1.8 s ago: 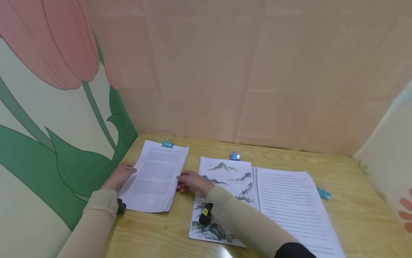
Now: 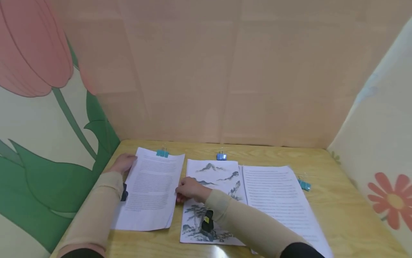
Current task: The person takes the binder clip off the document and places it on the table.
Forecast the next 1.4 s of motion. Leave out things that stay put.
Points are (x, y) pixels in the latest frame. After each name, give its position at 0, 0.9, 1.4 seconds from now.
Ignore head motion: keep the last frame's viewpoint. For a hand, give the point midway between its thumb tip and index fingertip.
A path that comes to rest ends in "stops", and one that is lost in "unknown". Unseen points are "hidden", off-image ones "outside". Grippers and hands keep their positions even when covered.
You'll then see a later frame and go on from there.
right hand: (183, 194) (188, 194) (193, 186)

